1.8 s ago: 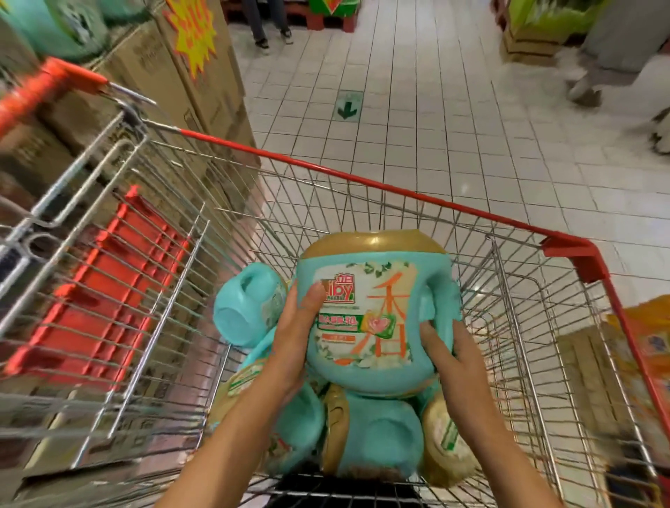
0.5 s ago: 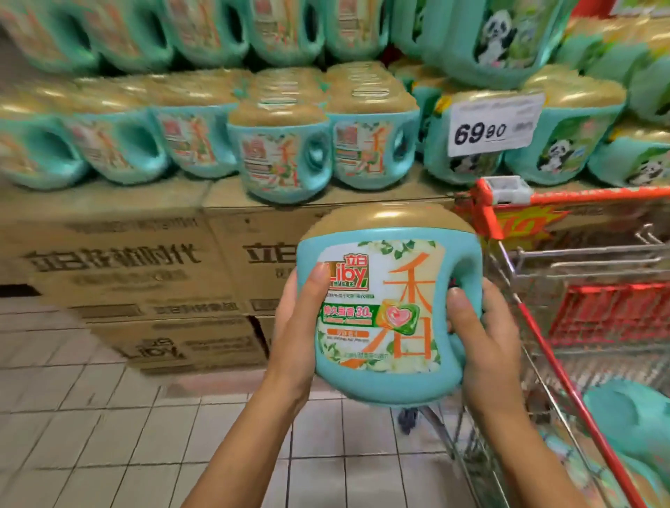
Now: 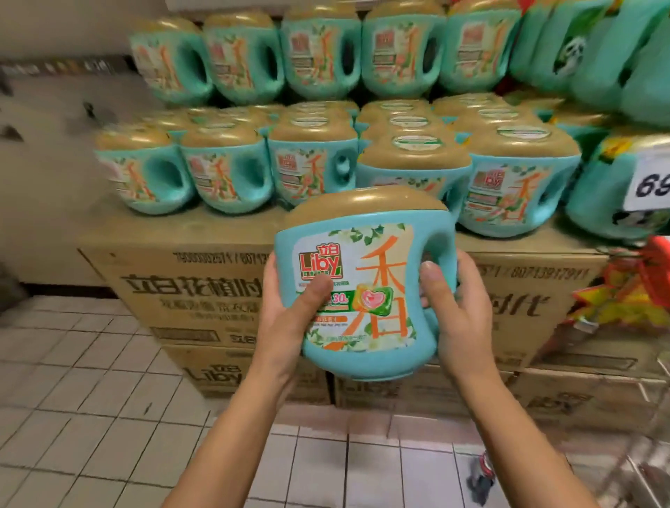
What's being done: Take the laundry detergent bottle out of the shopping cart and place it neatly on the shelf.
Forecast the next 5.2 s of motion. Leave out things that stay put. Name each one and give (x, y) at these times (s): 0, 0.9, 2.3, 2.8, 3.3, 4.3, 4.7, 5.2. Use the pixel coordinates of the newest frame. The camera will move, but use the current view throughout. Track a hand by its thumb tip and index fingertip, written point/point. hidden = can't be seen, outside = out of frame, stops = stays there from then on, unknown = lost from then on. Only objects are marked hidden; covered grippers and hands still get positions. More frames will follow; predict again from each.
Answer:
teal detergent bottle with gold lid: (366, 283) (293, 198) (307, 188) (303, 197) stops
left hand: (335, 281)/(308, 242) (274, 212)/(253, 178) (276, 210)/(251, 187) (291, 266)/(296, 261) (444, 394)/(455, 395) outside outside outside
right hand: (418, 268)/(412, 247) (288, 222)/(338, 182) (313, 218)/(348, 199) (377, 315)/(368, 308) (567, 502)/(562, 490) outside outside outside

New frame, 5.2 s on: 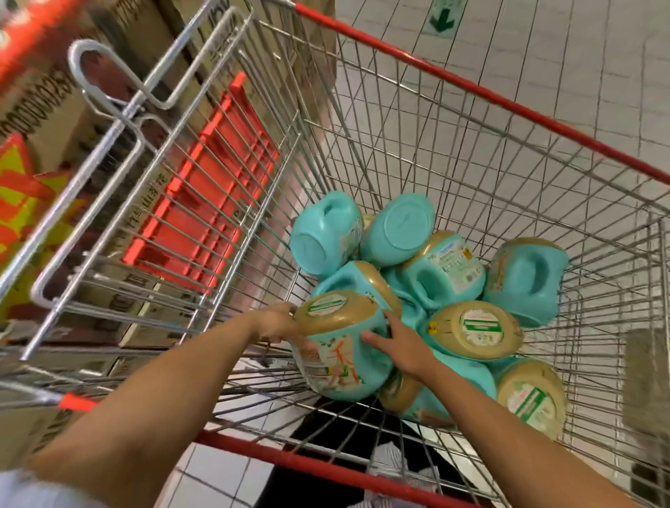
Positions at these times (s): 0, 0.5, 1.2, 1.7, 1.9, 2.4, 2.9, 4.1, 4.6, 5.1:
teal detergent bottle with gold lid: (342, 346) (377, 268) (302, 280) outside outside hidden hidden hidden hidden hidden
left hand: (313, 347)/(304, 317) (345, 222)/(324, 206) (191, 269)/(189, 205) unknown
right hand: (359, 331)/(375, 308) (428, 234)/(435, 250) (386, 214)/(374, 226) outside unknown

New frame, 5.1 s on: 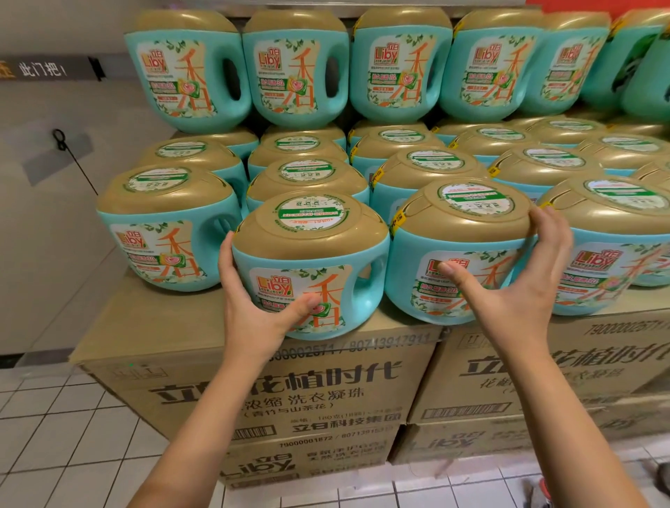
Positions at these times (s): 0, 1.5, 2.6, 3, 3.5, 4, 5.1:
left hand: (316, 298)/(236, 230) outside outside outside outside outside outside
right hand: (449, 259)/(529, 211) outside unknown

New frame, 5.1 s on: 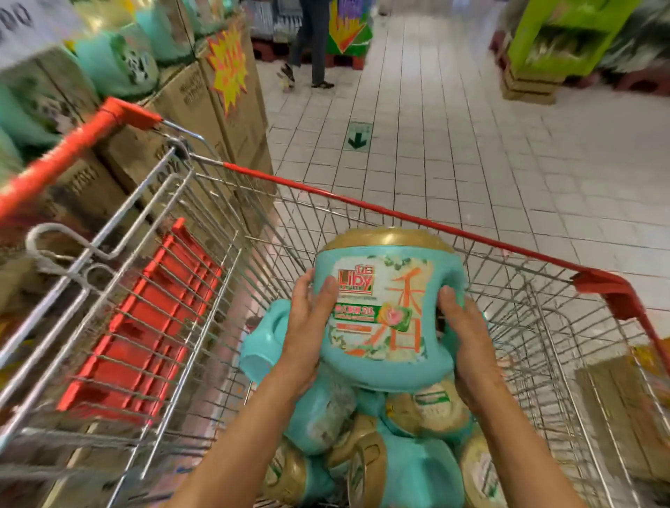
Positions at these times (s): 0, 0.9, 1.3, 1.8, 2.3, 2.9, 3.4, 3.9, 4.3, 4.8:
teal detergent bottle with gold lid: (387, 309) outside hidden hidden hidden hidden hidden hidden hidden hidden

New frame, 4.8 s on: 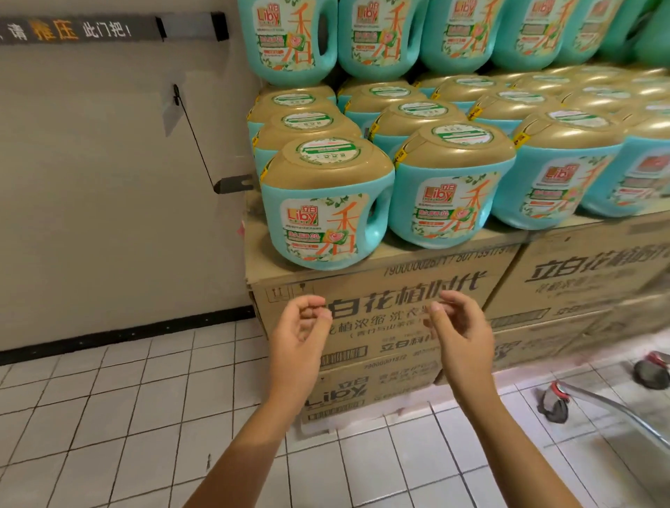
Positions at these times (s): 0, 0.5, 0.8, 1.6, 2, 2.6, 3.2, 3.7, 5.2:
left hand: (332, 319)/(333, 309) (482, 457)/(491, 456) (633, 486)/(647, 486) outside outside outside outside outside outside
right hand: (436, 314)/(439, 306) outside outside outside outside outside outside outside outside

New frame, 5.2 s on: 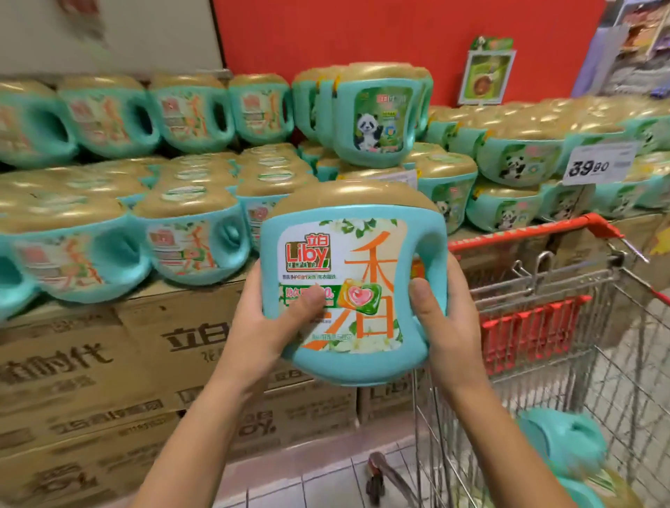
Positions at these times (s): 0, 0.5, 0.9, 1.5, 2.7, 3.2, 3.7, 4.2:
teal detergent bottle with gold lid: (354, 283) (196, 163) (214, 100) (249, 104) (260, 114) (247, 108) (247, 108) hidden
left hand: (318, 296)/(300, 255) (167, 168)/(156, 149) (196, 95)/(182, 79) (237, 109)/(218, 89) (248, 125)/(222, 117) (215, 101)/(217, 96) (272, 204)/(276, 199) (462, 309)/(474, 309)
right hand: (400, 277)/(405, 240) (220, 174)/(242, 125) (233, 113)/(245, 95) (261, 118)/(273, 94) (267, 123)/(293, 117) (274, 103)/(267, 102) (369, 244)/(363, 248) (641, 441)/(625, 435)

